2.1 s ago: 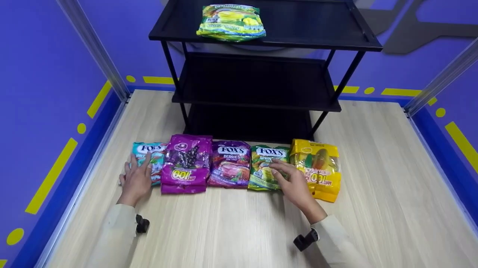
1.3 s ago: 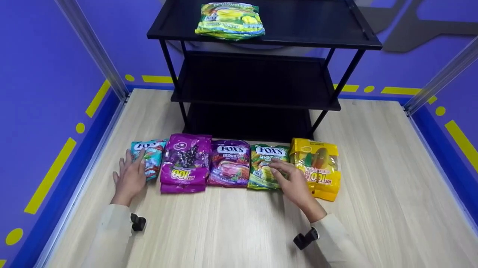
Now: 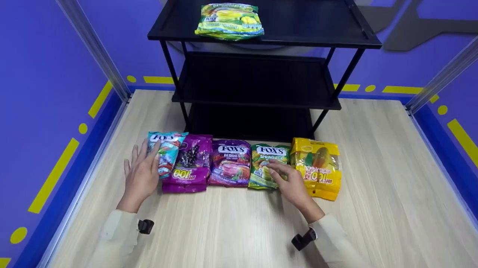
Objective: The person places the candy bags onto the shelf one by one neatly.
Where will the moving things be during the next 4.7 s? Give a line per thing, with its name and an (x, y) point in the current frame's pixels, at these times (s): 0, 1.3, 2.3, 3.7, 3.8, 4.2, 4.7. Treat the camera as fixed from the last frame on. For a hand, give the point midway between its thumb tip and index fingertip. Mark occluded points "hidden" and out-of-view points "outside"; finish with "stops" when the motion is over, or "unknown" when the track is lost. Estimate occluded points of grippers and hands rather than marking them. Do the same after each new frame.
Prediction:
teal Fox's Mint Blossom candy bags: (164, 154) (205, 154) (236, 159) (245, 163) (245, 163) (249, 161) (250, 158)
left hand: (163, 151) (203, 152) (232, 156) (231, 155) (228, 155) (236, 164) (240, 164)
right hand: (270, 170) (262, 169) (249, 161) (259, 158) (261, 157) (267, 153) (270, 149)

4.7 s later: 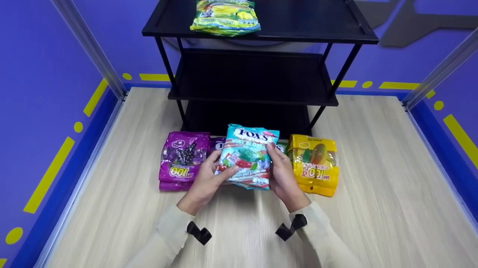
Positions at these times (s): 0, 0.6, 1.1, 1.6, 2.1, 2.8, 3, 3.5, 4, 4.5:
teal Fox's Mint Blossom candy bags: (248, 156) (247, 147) (248, 139) (254, 136) (262, 130) (276, 120) (279, 117) (284, 110) (288, 103) (292, 89)
left hand: (237, 161) (236, 154) (239, 147) (242, 145) (245, 143) (253, 138) (255, 135) (260, 129) (263, 123) (265, 111)
right hand: (268, 146) (265, 151) (262, 155) (265, 152) (274, 147) (287, 139) (290, 136) (294, 130) (299, 129) (305, 126)

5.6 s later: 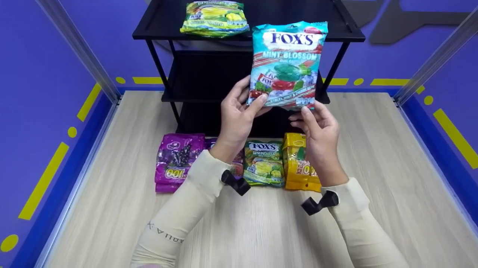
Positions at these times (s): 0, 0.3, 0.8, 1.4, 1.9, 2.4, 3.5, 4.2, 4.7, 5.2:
teal Fox's Mint Blossom candy bags: (287, 65) (288, 61) (286, 52) (285, 46) (283, 39) (282, 33) (283, 25) (283, 20) stops
left hand: (263, 88) (265, 82) (264, 71) (265, 68) (262, 61) (259, 54) (260, 44) (264, 43) (264, 45) (254, 55)
right hand: (306, 107) (308, 101) (310, 91) (318, 78) (319, 68) (320, 59) (314, 46) (313, 42) (317, 43) (335, 57)

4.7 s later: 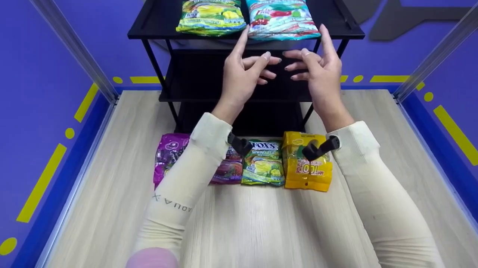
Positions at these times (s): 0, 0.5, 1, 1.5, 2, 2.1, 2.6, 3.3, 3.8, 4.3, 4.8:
left hand: (261, 43) (251, 53) (255, 78) (263, 106) (273, 126) (275, 131) (281, 142) (290, 149) (292, 151) stops
right hand: (315, 40) (333, 54) (343, 86) (344, 113) (346, 129) (346, 132) (343, 143) (332, 149) (327, 151) stops

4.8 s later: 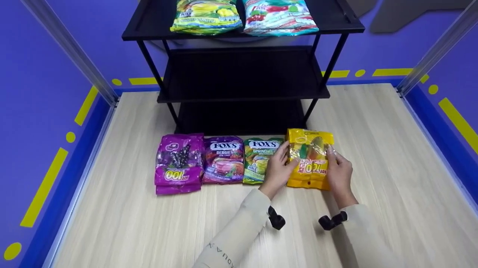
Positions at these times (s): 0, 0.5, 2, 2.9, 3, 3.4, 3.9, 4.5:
yellow Lot 100 gummy bag: (310, 158) (315, 158) (309, 149) (293, 135) (291, 132) (284, 119) (285, 113) (282, 105)
left hand: (295, 151) (298, 153) (289, 152) (272, 138) (270, 135) (265, 122) (266, 115) (261, 115)
right hand: (330, 150) (334, 152) (332, 145) (319, 140) (316, 141) (304, 140) (305, 132) (303, 125)

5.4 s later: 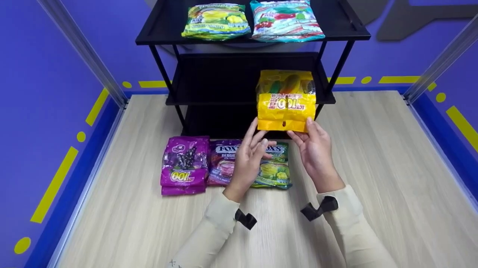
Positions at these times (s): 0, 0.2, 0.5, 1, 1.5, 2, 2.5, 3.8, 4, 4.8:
yellow Lot 100 gummy bag: (286, 99) (286, 98) (286, 95) (288, 91) (288, 86) (289, 81) stops
left hand: (264, 133) (267, 133) (273, 130) (276, 128) (278, 123) (278, 117) (279, 111) (263, 151) (263, 154) (244, 154)
right hand: (306, 120) (306, 118) (308, 115) (313, 120) (312, 143) (311, 158) (305, 167) (298, 165) (297, 165) (299, 159)

